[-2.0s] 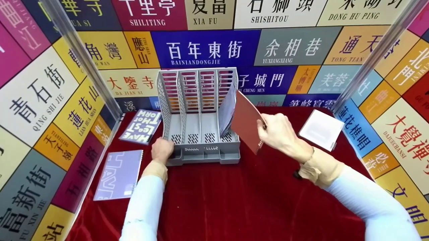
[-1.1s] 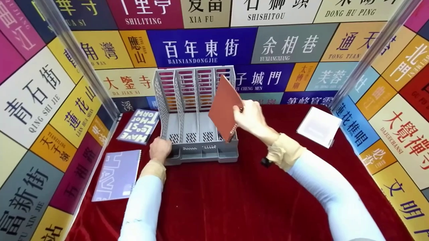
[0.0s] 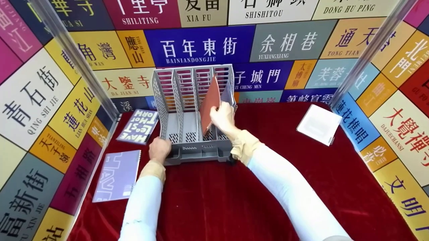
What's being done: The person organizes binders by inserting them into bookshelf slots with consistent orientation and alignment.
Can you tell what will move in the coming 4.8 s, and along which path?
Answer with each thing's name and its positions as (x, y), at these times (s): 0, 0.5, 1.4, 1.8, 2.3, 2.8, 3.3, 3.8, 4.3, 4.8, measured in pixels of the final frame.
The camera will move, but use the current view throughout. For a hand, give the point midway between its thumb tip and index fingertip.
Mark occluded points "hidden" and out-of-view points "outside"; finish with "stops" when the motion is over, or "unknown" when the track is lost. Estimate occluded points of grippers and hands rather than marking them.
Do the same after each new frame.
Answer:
right hand: (218, 107) (215, 111) (214, 111) (211, 118) (212, 120) (211, 119) (213, 120) (216, 115) (222, 112) (234, 113)

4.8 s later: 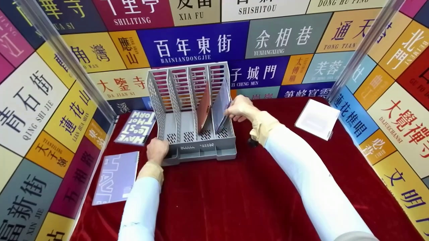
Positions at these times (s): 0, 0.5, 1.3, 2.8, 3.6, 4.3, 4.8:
right hand: (231, 111) (248, 111) (278, 112) (325, 125) (332, 135) (335, 137) (332, 142)

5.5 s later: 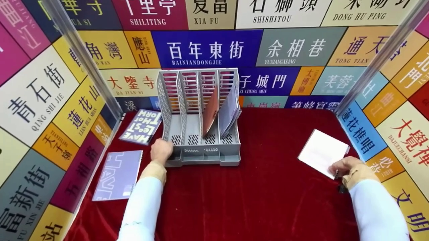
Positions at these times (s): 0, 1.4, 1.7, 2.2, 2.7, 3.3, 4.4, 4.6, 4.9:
white spiral notebook: hidden (323, 150) (322, 150) (318, 148) (315, 145) (314, 134) (293, 120) (287, 119) (281, 119)

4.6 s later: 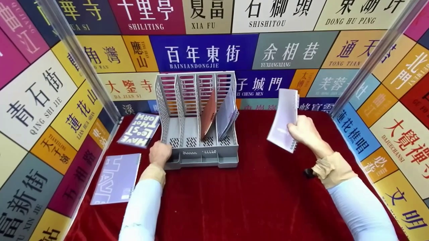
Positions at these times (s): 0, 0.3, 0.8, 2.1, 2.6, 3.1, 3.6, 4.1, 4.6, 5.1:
white spiral notebook: (284, 120) (277, 120) (267, 119) (224, 112) (214, 115) (211, 113) stops
right hand: (293, 122) (287, 121) (276, 119) (231, 116) (222, 119) (215, 119) (214, 123) (213, 128) stops

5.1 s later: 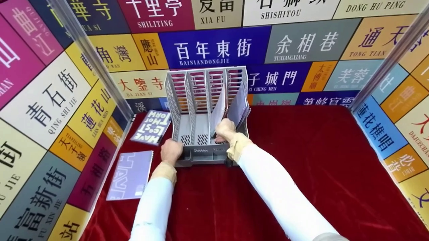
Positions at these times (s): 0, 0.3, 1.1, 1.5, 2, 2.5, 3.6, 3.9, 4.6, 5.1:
left hand: (181, 141) (181, 141) (181, 141) (181, 141) (181, 142) (178, 136) (148, 162) (147, 167) stops
right hand: (223, 125) (225, 124) (251, 122) (249, 132) (250, 135) stops

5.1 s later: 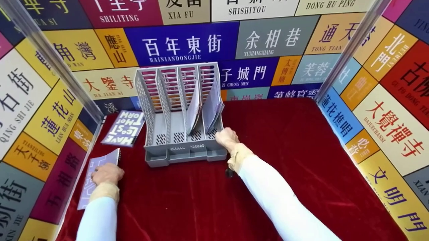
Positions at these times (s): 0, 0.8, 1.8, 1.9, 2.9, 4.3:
lavender HAVE spiral notebook: (99, 175) (96, 168) (108, 149) (110, 148) (134, 121) (160, 104)
left hand: (118, 169) (111, 168) (118, 149) (119, 146) (142, 117) (169, 107)

